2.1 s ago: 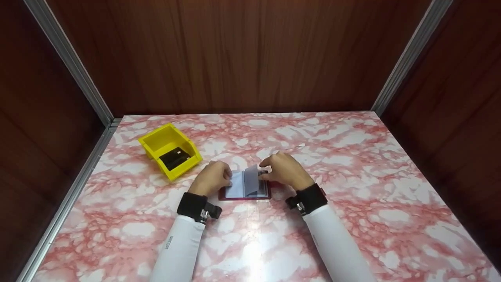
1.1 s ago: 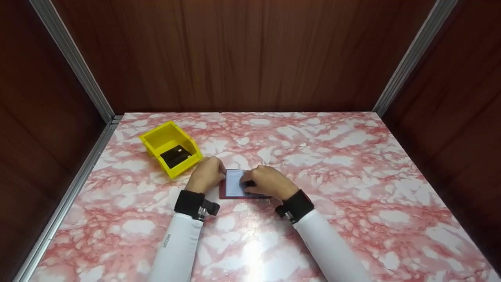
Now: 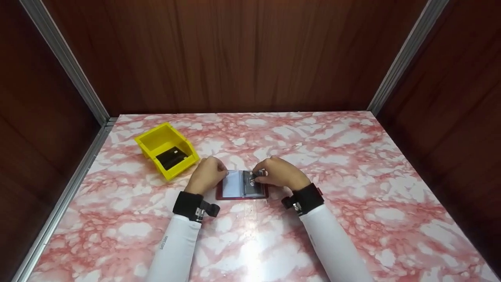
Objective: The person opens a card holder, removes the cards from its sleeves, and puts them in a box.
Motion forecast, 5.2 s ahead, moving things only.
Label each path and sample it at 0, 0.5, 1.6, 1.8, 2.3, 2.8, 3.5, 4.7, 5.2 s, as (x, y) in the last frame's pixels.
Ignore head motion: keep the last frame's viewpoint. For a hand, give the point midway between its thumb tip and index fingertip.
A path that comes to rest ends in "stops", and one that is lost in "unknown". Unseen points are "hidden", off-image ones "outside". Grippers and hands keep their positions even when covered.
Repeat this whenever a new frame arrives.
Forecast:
left hand: (232, 171) (247, 175) (247, 179) stops

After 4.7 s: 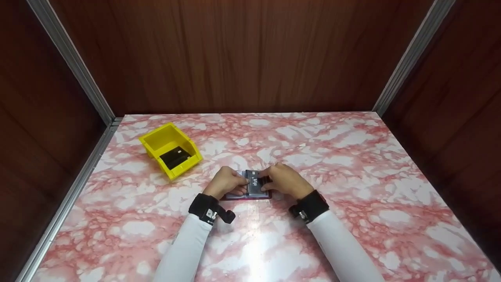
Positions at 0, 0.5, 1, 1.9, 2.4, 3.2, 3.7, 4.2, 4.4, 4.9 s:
black VIP card: (254, 183) (254, 182) (253, 182) (252, 181) (252, 182) (248, 179) (245, 177) (240, 172) (238, 170) (228, 164)
left hand: (251, 180) (251, 180) (251, 182) (250, 178) (252, 177) (249, 174) (245, 172) (239, 167) (238, 166) (227, 159)

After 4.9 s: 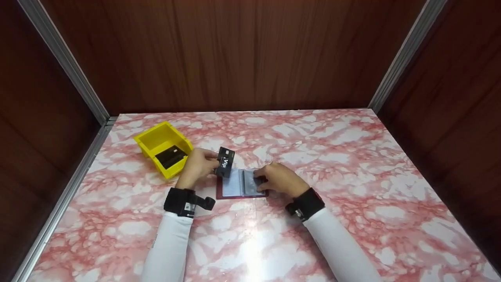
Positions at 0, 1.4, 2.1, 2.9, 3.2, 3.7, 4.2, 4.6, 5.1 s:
black VIP card: (225, 162) (179, 148) (178, 155) (172, 157) stops
left hand: (223, 158) (174, 147) (176, 150) (170, 138) (181, 135) (224, 160) (235, 180) stops

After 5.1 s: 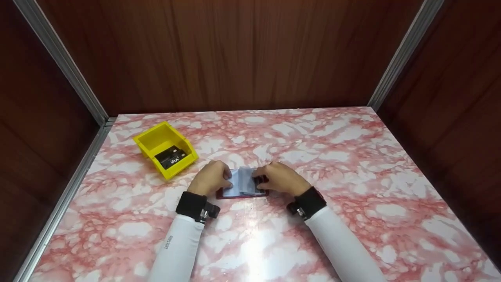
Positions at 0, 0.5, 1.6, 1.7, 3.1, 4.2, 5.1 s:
left hand: (236, 180) (235, 179) (224, 171) (225, 171) (247, 177) stops
right hand: (258, 181) (256, 177) (240, 181) (240, 181) (261, 179) stops

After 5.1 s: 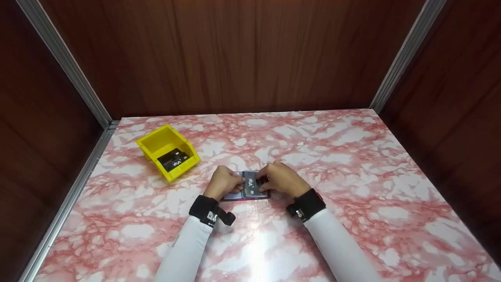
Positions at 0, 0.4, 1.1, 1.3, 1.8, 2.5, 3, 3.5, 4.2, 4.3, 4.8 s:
black VIP card: (250, 184) (249, 183) (248, 182) (247, 182) (248, 182) (245, 181) (241, 178) (236, 175) (216, 163) (209, 159) (172, 141)
left hand: (247, 178) (246, 178) (248, 178) (248, 178) (248, 178) (245, 175) (240, 173) (235, 170) (218, 155) (211, 151) (172, 136)

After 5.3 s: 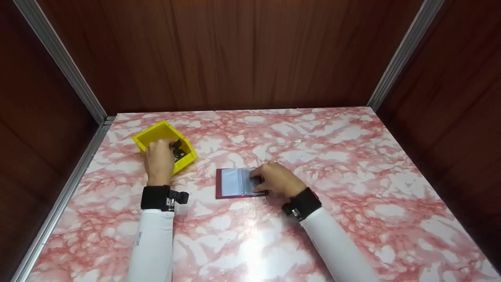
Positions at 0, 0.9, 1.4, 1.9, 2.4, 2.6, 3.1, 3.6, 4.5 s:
black VIP card: (175, 146) (180, 152) (172, 157) stops
left hand: (175, 140) (178, 149) (171, 140) (182, 131) (229, 167) (233, 176) stops
right hand: (255, 184) (256, 184) (256, 184) (256, 184) (257, 180) (260, 179) (257, 181) (253, 182) (256, 174)

